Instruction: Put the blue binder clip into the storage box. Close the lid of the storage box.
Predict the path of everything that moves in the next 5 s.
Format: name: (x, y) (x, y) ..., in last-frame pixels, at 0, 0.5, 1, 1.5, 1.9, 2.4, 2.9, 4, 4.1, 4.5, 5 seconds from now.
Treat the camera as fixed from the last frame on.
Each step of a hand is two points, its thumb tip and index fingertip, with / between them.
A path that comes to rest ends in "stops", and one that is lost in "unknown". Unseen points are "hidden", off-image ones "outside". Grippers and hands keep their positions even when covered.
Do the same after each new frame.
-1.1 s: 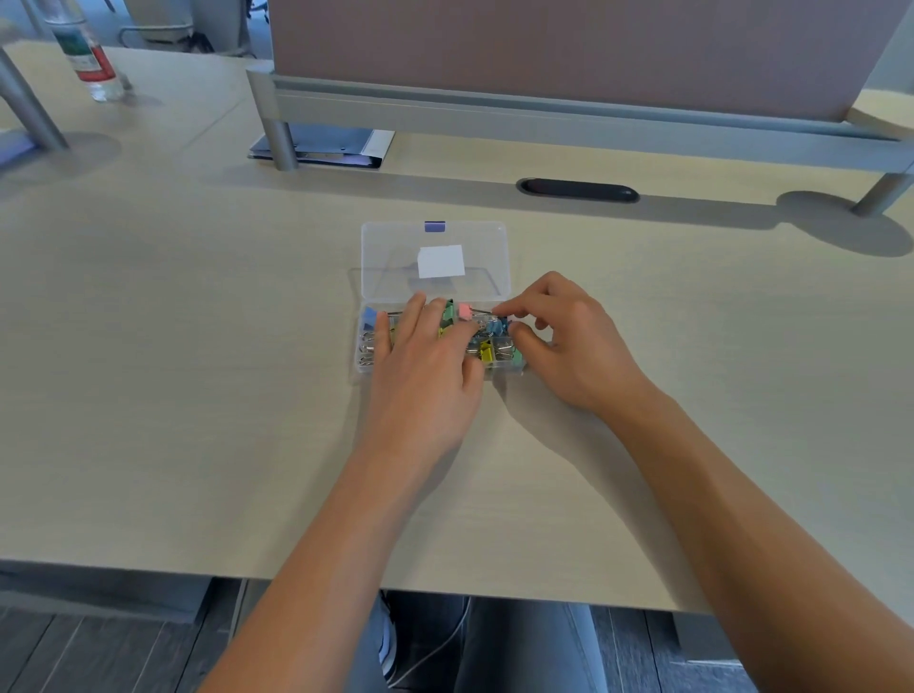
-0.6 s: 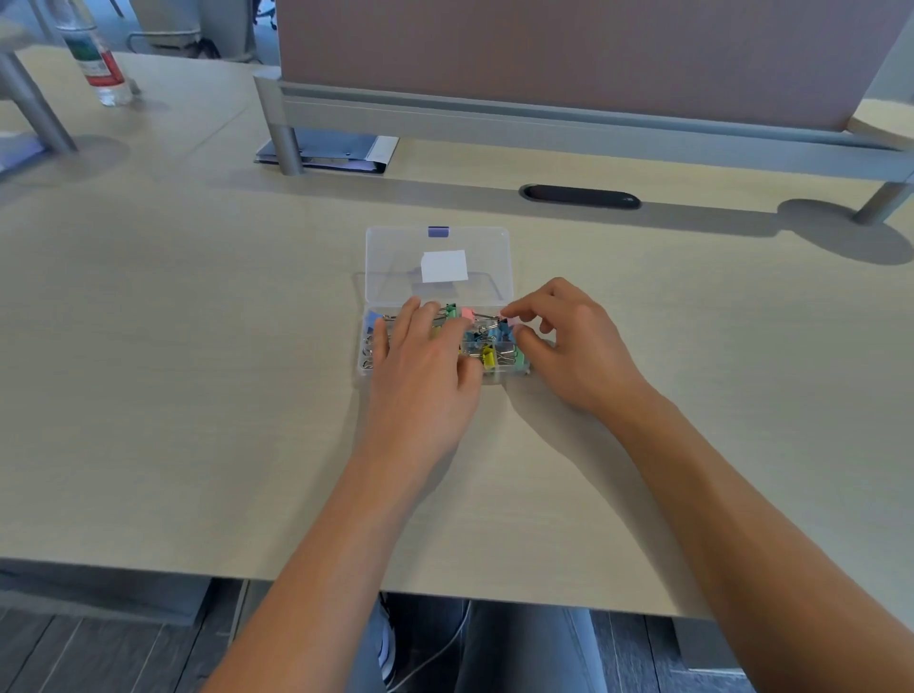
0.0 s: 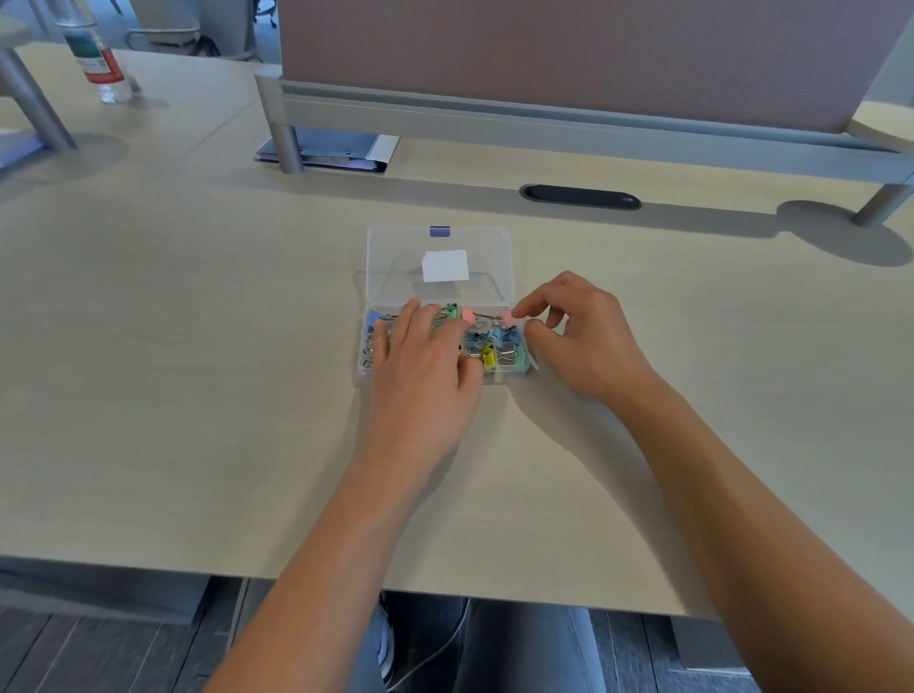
clear plastic storage box with hinged lid: (440, 317) (440, 317) (440, 317) (440, 317) (446, 314) (496, 317) (510, 359) (511, 366) (511, 367) (500, 366) (499, 364)
left hand: (461, 351)/(462, 316) (463, 351)/(472, 317) (463, 353)/(468, 318) (434, 328)/(425, 296) (377, 292)/(395, 283) (400, 266)/(416, 248) (417, 293)/(434, 315) (444, 364)/(460, 340) stops
right hand: (532, 325)/(516, 315) (519, 331)/(510, 324) (521, 327)/(513, 323) (540, 300)/(535, 290) (524, 278)/(520, 264) (611, 247)/(563, 269) (603, 329)/(585, 331) (556, 371)/(545, 369) (532, 373)/(527, 367) (502, 401)/(506, 371) (507, 403)/(511, 375)

